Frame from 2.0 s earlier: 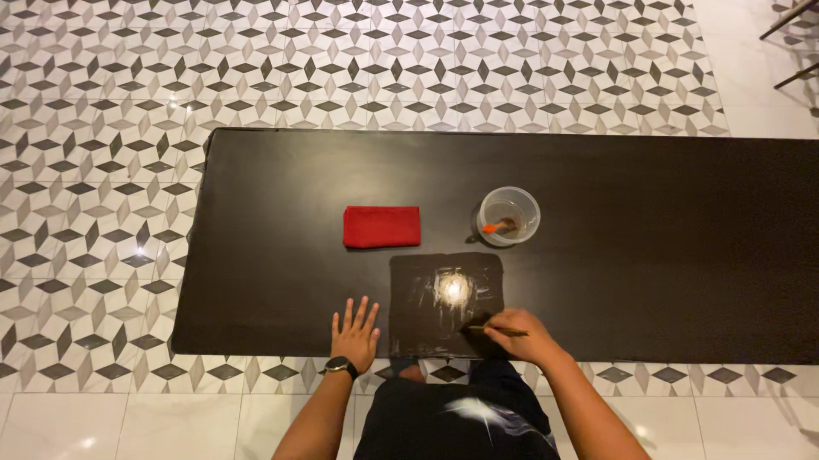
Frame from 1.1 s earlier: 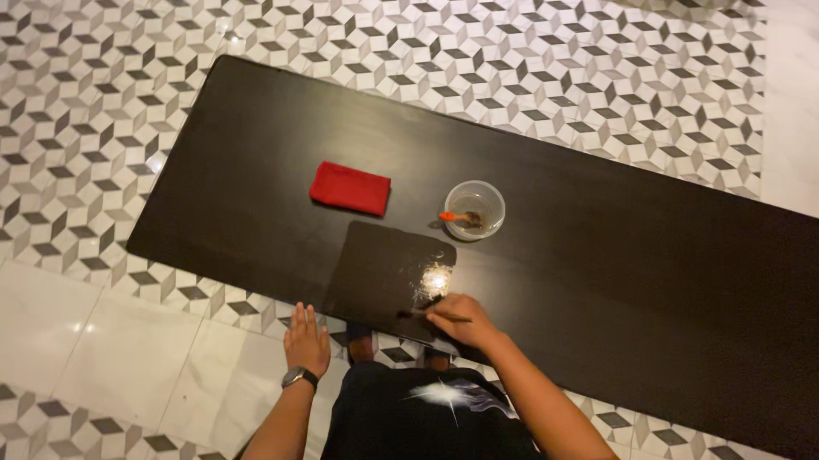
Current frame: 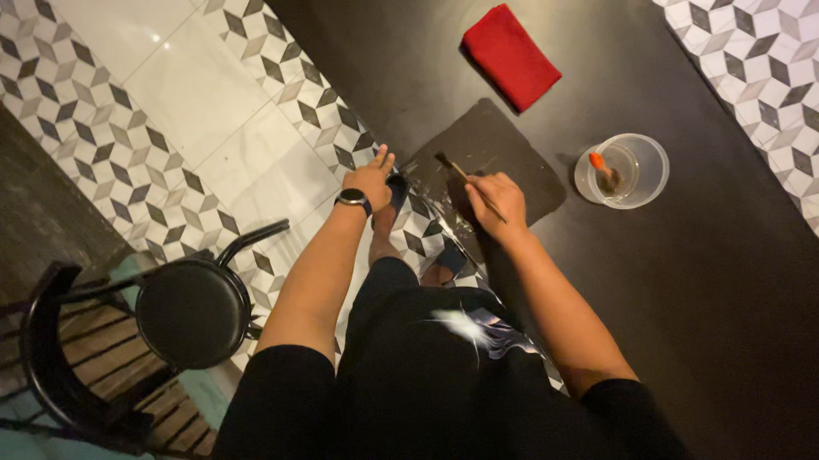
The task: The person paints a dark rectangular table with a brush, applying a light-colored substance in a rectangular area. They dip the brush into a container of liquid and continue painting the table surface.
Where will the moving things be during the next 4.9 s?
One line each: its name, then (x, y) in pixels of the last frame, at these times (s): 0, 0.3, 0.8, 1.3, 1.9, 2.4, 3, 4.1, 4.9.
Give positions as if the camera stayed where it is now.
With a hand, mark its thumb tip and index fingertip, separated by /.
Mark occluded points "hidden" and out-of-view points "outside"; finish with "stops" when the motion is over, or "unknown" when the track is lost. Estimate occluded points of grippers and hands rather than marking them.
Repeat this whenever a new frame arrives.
thin wooden-handled paintbrush: (471, 187) (450, 194) (435, 199) (427, 197) (438, 191) (465, 158) (490, 140) (485, 218) (506, 159)
right hand: (462, 195)/(464, 188) (445, 200)/(445, 194) (431, 200)/(431, 193) (425, 200)/(423, 192) (435, 194)/(434, 187) (465, 164)/(465, 159) (487, 142)/(489, 135) (483, 216)/(483, 212) (499, 167)/(502, 160)

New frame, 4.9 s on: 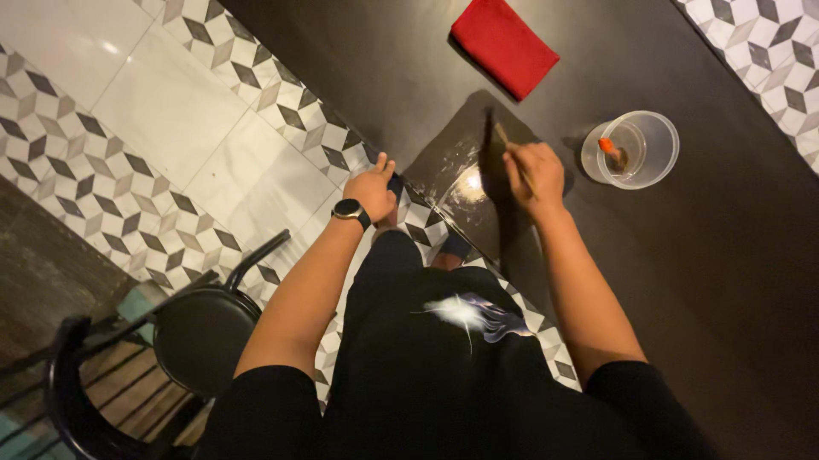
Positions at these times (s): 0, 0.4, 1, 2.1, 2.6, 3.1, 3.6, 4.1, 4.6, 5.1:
thin wooden-handled paintbrush: (511, 151) (504, 209) (529, 281) (481, 232) (452, 234) (479, 207) (512, 213) (514, 208) (508, 208) (485, 197)
left hand: (386, 196)/(390, 160) (386, 192)/(389, 176) (368, 200)/(375, 190) (381, 206)/(374, 199) (381, 206)/(369, 197) (379, 201)/(364, 190) (370, 191)/(355, 174) (376, 184)/(357, 172) (387, 161)/(370, 156) (399, 138)/(409, 106)
right hand: (504, 159)/(506, 152) (503, 205)/(506, 200) (518, 278)/(524, 273) (470, 234)/(474, 228) (444, 232)/(448, 225) (471, 211)/(475, 207) (507, 213)/(511, 205) (509, 207)/(512, 201) (502, 204)/(505, 199) (478, 196)/(483, 189)

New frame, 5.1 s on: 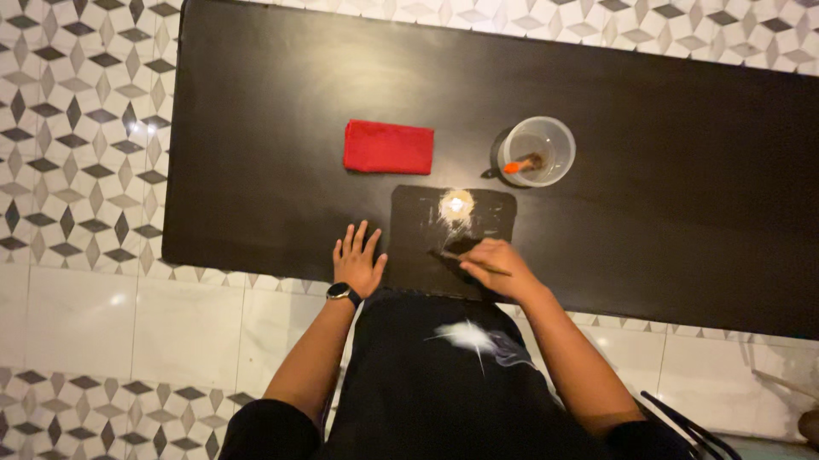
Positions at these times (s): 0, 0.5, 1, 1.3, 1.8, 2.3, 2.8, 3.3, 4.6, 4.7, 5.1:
thin wooden-handled paintbrush: (471, 262) (465, 255) (458, 242) (454, 256) (473, 243) stops
left hand: (384, 257)/(377, 230) (382, 252)/(374, 226) (382, 250)/(372, 226) (377, 244)/(372, 224) (368, 244)/(369, 221) stops
right hand: (465, 265)/(465, 257) (460, 260)/(459, 253) (454, 250)/(456, 243) (454, 260)/(451, 252) (469, 248)/(466, 240) stops

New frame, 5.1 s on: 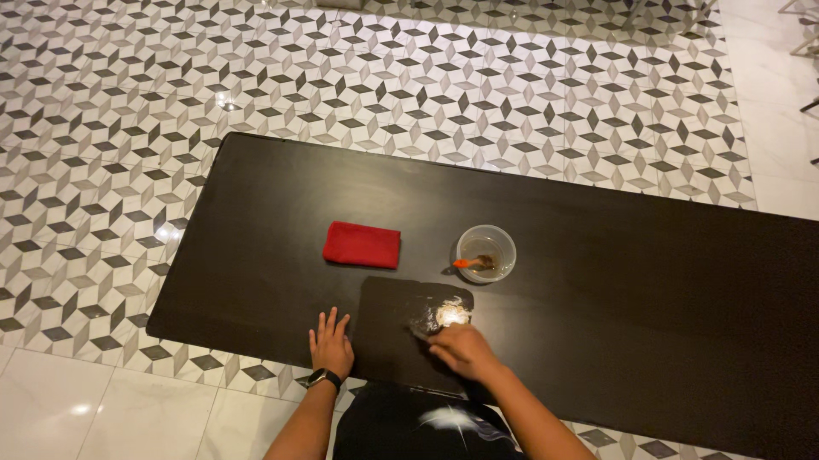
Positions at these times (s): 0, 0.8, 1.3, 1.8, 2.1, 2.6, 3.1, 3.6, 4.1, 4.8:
thin wooden-handled paintbrush: (439, 342) (431, 352) (429, 353) (429, 344) (426, 345) (426, 340) (427, 346) (424, 350) stops
right hand: (433, 350)/(431, 344) (427, 357)/(425, 350) (425, 359)/(424, 352) (426, 353)/(424, 344) (424, 352)/(422, 344) (423, 348)/(421, 340) (423, 354)/(423, 346) (420, 355)/(420, 348) stops

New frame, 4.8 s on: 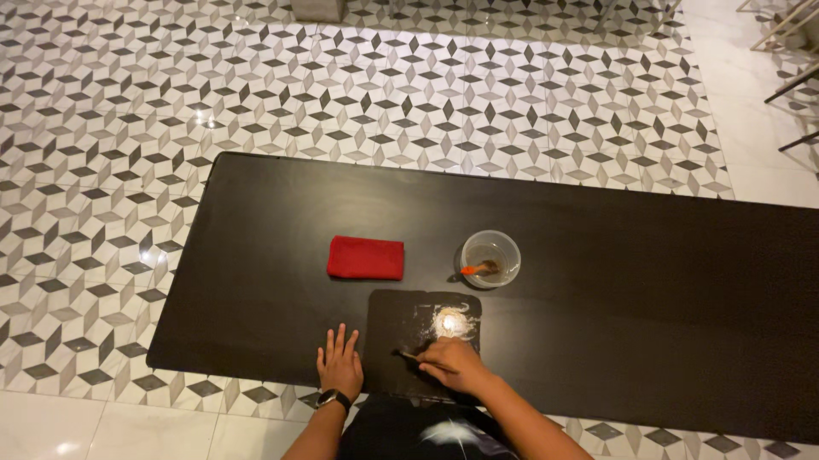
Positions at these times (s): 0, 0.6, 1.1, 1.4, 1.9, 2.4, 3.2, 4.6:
thin wooden-handled paintbrush: (426, 362) (429, 357) (432, 363) (433, 357) (430, 364) (422, 377) (413, 383) (411, 358)
right hand: (422, 370)/(421, 362) (425, 367)/(423, 358) (429, 369)/(429, 363) (431, 364)/(431, 356) (429, 369)/(426, 361) (423, 383)/(419, 374) (415, 391)/(411, 382) (413, 366)/(410, 357)

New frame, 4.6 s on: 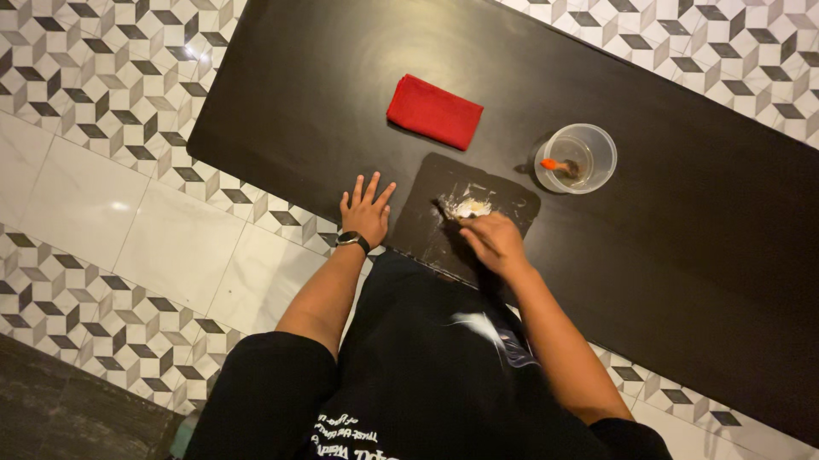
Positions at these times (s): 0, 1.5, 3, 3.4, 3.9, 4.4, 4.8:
thin wooden-handled paintbrush: (462, 227) (450, 239) (547, 263) (504, 246) (439, 208) (452, 204) (453, 213)
left hand: (386, 209)/(394, 184) (387, 210)/(396, 187) (453, 201)/(448, 205) (490, 246)/(498, 238) (453, 215)/(453, 209) (459, 213)/(457, 209) (460, 219)/(458, 216)
right hand: (462, 236)/(461, 227) (445, 247)/(444, 238) (536, 264)/(538, 257) (488, 262)/(500, 235) (528, 272)/(544, 246) (525, 261)/(539, 243) (526, 257)/(538, 241)

